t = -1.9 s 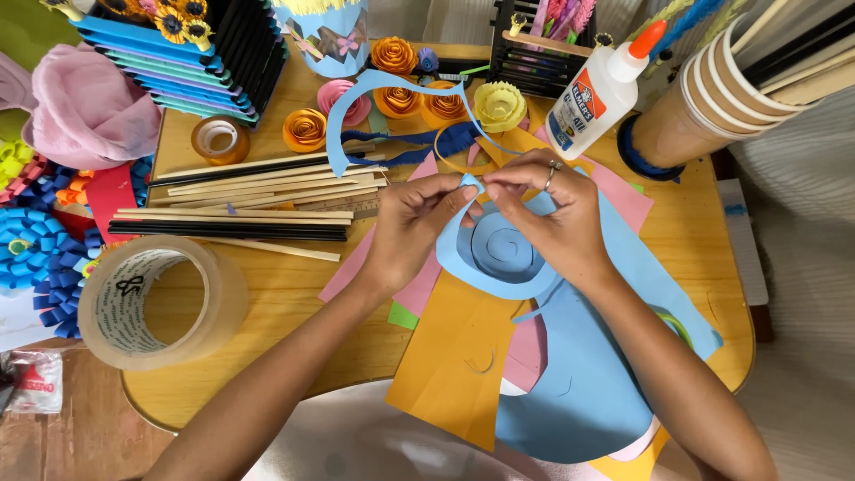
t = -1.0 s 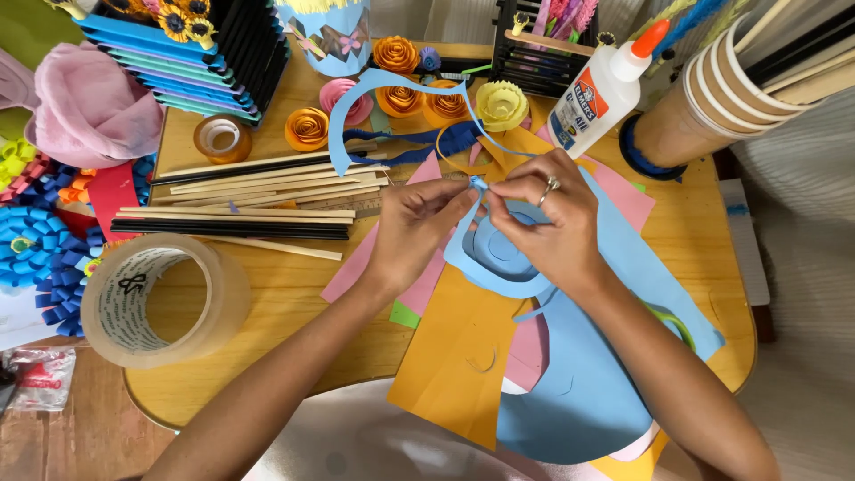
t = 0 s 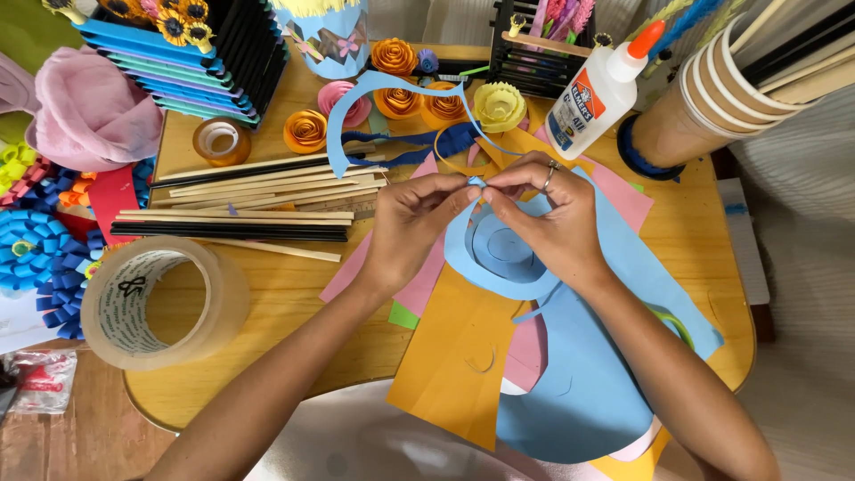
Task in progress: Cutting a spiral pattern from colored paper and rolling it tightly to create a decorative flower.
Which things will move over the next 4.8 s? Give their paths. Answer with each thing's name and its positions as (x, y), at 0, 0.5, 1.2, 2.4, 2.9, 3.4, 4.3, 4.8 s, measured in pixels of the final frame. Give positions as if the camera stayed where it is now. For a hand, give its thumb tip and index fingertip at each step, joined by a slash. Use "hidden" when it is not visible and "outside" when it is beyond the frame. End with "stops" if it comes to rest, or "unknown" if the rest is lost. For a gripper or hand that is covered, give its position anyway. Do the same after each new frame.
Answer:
left hand: (481, 189)/(485, 181) (481, 190)/(485, 189) (475, 185)/(482, 185) (481, 192)/(495, 196) (484, 203)/(488, 203) (480, 197)/(482, 196) (482, 193)/(480, 185) (479, 194)/(477, 182)

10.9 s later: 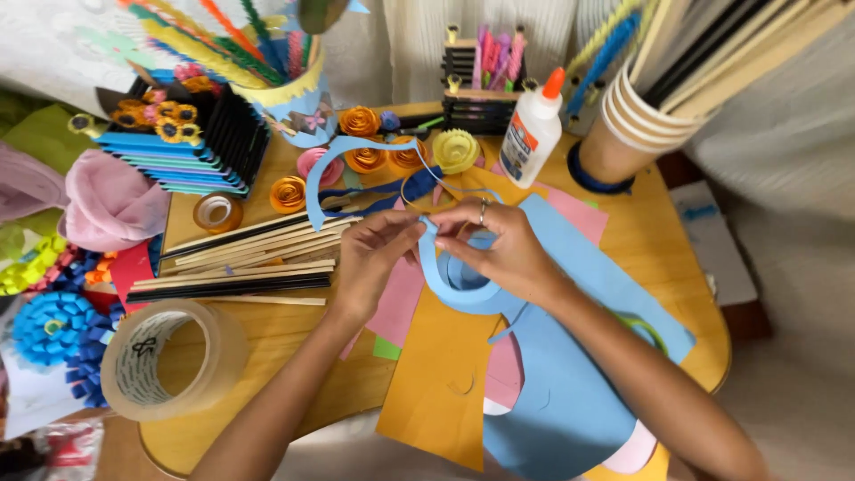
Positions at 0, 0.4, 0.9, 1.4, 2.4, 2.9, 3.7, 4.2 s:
light blue paper spiral: (462, 269) (446, 277) (431, 287) (428, 291) (425, 287) (433, 290) stops
left hand: (425, 227)/(424, 217) (433, 242)/(431, 227) (428, 232)/(436, 232) (431, 232)/(435, 228) (427, 236)/(427, 224) (427, 233)/(429, 220) stops
right hand: (438, 242)/(428, 215) (429, 251)/(413, 225) (430, 244)/(418, 218) (434, 237)/(419, 215) (427, 229)/(426, 222) (428, 228)/(422, 220) (436, 235)/(436, 220) (438, 224)/(434, 214)

